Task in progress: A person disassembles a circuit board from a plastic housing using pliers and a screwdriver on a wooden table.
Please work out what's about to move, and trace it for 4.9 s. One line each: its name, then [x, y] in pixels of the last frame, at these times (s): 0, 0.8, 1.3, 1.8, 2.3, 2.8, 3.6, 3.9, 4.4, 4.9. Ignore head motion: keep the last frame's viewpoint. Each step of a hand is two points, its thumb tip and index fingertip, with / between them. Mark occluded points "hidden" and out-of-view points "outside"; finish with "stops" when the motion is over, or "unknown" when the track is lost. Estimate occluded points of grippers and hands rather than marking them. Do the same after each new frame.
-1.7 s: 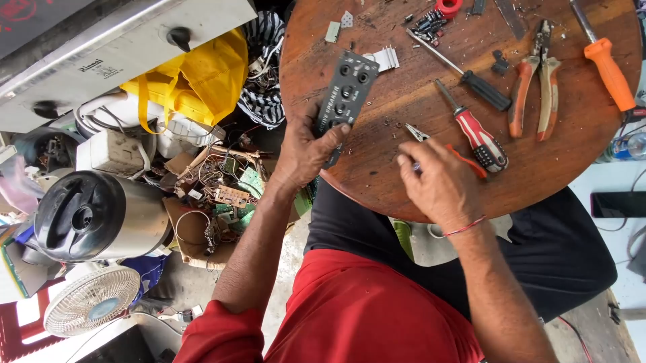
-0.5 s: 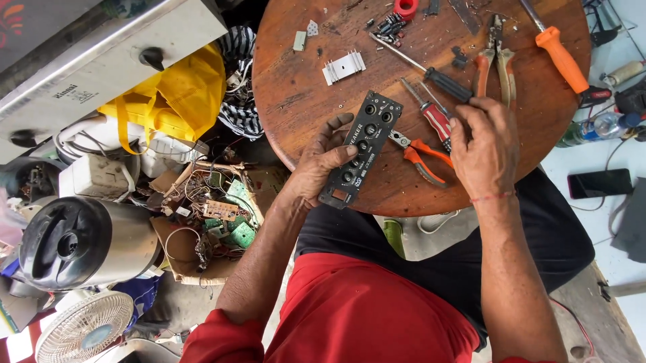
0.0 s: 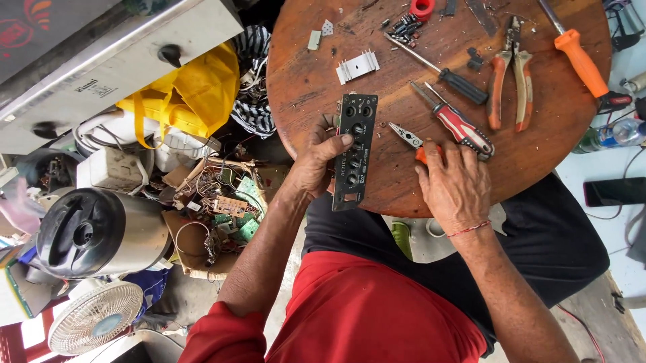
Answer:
black plastic speaker control panel: [354, 151] [332, 143] [341, 155] [344, 159] [350, 160] [358, 160] [365, 155] [382, 139] [359, 154] [368, 159]
orange-handled needle-nose pliers: [422, 150] [395, 196] [360, 214] [362, 214] [370, 214] [377, 216] [385, 211] [408, 185] [430, 134] [382, 222]
left hand: [351, 137]/[346, 124] [334, 110]/[337, 101] [308, 122]/[361, 117] [308, 126]/[368, 123] [314, 125]/[374, 129] [334, 127]/[379, 129] [357, 137]/[379, 139] [389, 112]/[381, 132] [353, 84]/[379, 129] [336, 95]/[398, 136]
right hand: [420, 166]/[430, 142] [395, 205]/[373, 201] [364, 231]/[341, 215] [366, 228]/[342, 214] [378, 225]/[347, 213] [389, 227]/[355, 215] [389, 219]/[370, 212] [404, 196]/[416, 195] [473, 123]/[450, 104] [388, 242]/[357, 219]

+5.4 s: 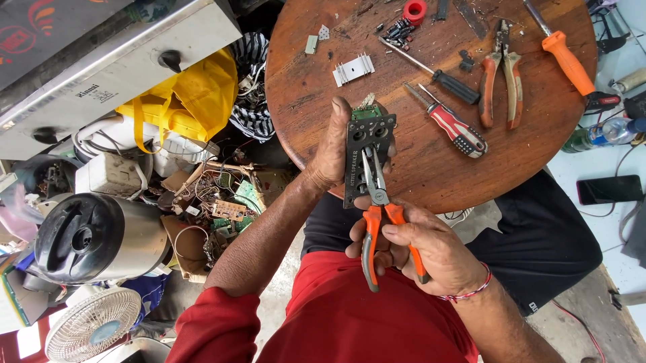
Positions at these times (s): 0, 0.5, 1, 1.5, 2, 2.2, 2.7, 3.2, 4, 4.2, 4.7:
black plastic speaker control panel: [365, 155] [366, 154] [354, 145] [357, 150] [361, 148] [361, 149] [363, 145] [360, 149] stops
orange-handled needle-nose pliers: [381, 210] [390, 206] [413, 179] [389, 202] [381, 203] [383, 204] [405, 150] [389, 202] [382, 206] [385, 208] [406, 154]
left hand: [335, 102]/[389, 129] [351, 123]/[380, 121] [356, 89]/[356, 133] [336, 89]/[384, 124] [326, 104]/[384, 119] [326, 115]/[377, 112] [387, 90]/[376, 82] [340, 85]/[385, 129] [322, 115]/[377, 114] [324, 125]/[376, 117] [386, 97]/[357, 126]
right hand: [388, 226]/[357, 204] [392, 220]/[367, 208] [415, 198]/[413, 170] [390, 212]/[366, 197] [390, 210]/[355, 196] [395, 211]/[362, 196] [434, 152]/[421, 128] [391, 209]/[367, 198] [391, 212]/[355, 198] [392, 212]/[359, 199] [432, 154]/[423, 135]

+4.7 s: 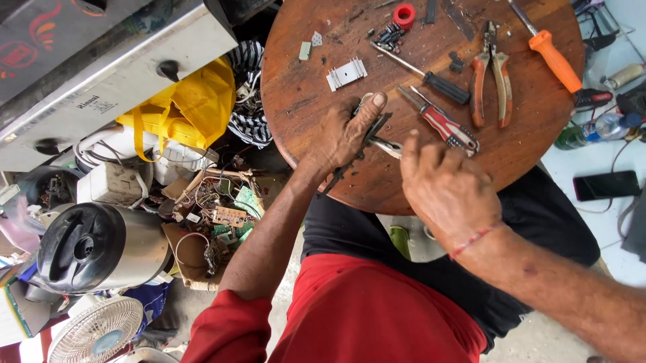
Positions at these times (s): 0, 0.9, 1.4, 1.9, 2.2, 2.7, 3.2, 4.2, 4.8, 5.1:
black plastic speaker control panel: [357, 151] [357, 149] [360, 150] [377, 138] [349, 149] [357, 154] [360, 152] [379, 123] [362, 155] [362, 157]
orange-handled needle-nose pliers: [401, 153] [378, 203] [378, 205] [408, 167] [413, 183] [382, 210] [380, 208] [412, 166] [383, 206] [384, 207]
left hand: [379, 98]/[352, 127] [327, 96]/[376, 114] [325, 105]/[380, 118] [388, 113]/[379, 134] [356, 95]/[349, 133] [331, 96]/[379, 117] [330, 113]/[375, 117] [381, 98]/[375, 119] [349, 89]/[384, 130] [355, 100]/[378, 138]
right hand: [426, 152]/[416, 134] [386, 207]/[357, 201] [383, 210]/[352, 198] [434, 169]/[425, 148] [413, 199]/[419, 164] [385, 215]/[361, 206] [387, 213]/[354, 200] [430, 173]/[429, 140] [383, 211]/[365, 207] [389, 213]/[358, 198]

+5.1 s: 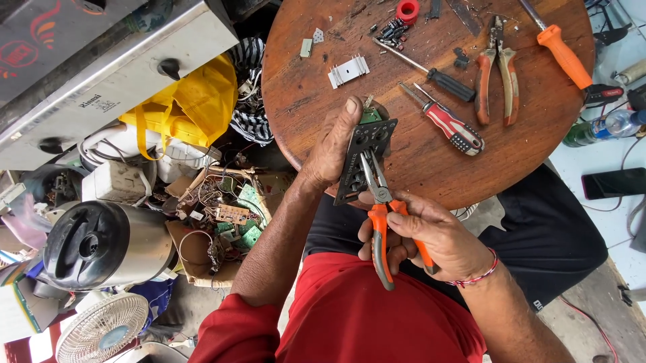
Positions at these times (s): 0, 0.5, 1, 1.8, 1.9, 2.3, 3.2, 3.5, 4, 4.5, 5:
black plastic speaker control panel: [363, 158] [363, 154] [369, 137] [365, 152] [366, 152] [348, 136] [339, 147] [352, 158] [349, 150] [351, 148] [358, 144]
orange-handled needle-nose pliers: [386, 209] [384, 211] [410, 168] [387, 202] [387, 201] [408, 175] [417, 158] [417, 157] [408, 160] [429, 164] [429, 164]
left hand: [356, 100]/[380, 138] [335, 110]/[385, 121] [378, 98]/[370, 125] [345, 99]/[379, 116] [346, 100]/[379, 117] [350, 83]/[361, 103] [311, 94]/[352, 116] [336, 96]/[378, 124] [317, 99]/[351, 114] [300, 111]/[339, 127] [311, 111]/[357, 123]
right hand: [391, 216]/[359, 200] [388, 213]/[361, 202] [435, 182]/[426, 146] [388, 209]/[363, 198] [388, 207]/[363, 193] [405, 186]/[414, 174] [413, 162]/[411, 159] [414, 160]/[410, 154] [409, 174]/[404, 157] [358, 203]/[385, 143] [363, 186]/[382, 147]

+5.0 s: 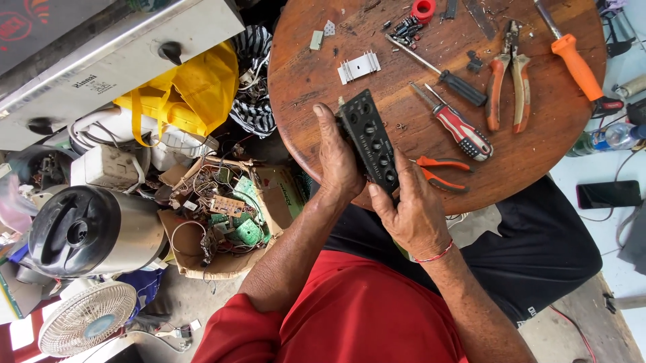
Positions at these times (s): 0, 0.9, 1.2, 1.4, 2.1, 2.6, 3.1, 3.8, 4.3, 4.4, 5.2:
black plastic speaker control panel: [368, 143] [410, 129] [418, 137] [418, 144] [410, 161] [400, 167] [402, 166] [401, 170] [403, 172] [401, 168] [376, 160]
green circuit board with knob shafts: hidden [367, 138] [358, 138] [355, 128] [353, 132] [350, 135] [351, 135] [355, 134] [358, 134] [356, 134] hidden
left hand: [322, 106]/[367, 121] [387, 129]/[365, 95] [380, 145]/[369, 99] [371, 135]/[363, 92] [377, 129]/[360, 119] [373, 137]/[357, 116] [360, 133]/[359, 119] [358, 132]/[357, 130] [343, 117]/[347, 122] [338, 120]/[350, 120] [361, 150]/[367, 131]
right hand: [371, 186]/[393, 147] [414, 164]/[395, 149] [437, 161]/[405, 162] [446, 158]/[407, 163] [441, 171]/[397, 174] [431, 181]/[388, 182] [433, 179]/[390, 181] [433, 181]/[391, 184] [433, 184]/[392, 188] [431, 186]/[389, 186] [369, 208]/[378, 170]

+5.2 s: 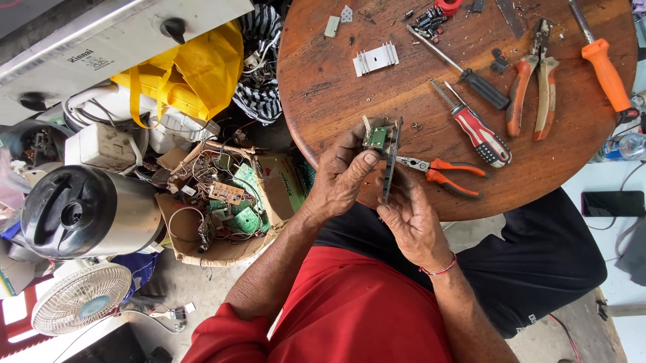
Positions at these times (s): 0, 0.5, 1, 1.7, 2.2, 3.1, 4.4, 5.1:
black plastic speaker control panel: [391, 161] [399, 166] [388, 169] [381, 170] [380, 162] [364, 133] [378, 126] [376, 125]
green circuit board with knob shafts: hidden hidden hidden hidden [360, 114] [359, 74] stops
stars-and-stripes handled screwdriver: [476, 129] [476, 129] [476, 129] [476, 129] [476, 129] [470, 127] [420, 176] [430, 187]
left hand: [378, 151]/[384, 131] [375, 161]/[377, 126] [365, 138]/[380, 119] [358, 139]/[390, 130] [382, 137]/[390, 125] [381, 135]/[375, 89] [387, 129]/[390, 116] [374, 134]/[379, 113]
right hand: [379, 210]/[391, 171] [372, 200]/[397, 157] [369, 210]/[406, 168] [369, 207]/[406, 170] [365, 198]/[393, 167] [469, 151]/[490, 127] [420, 193]/[436, 172] [435, 206]/[450, 187]

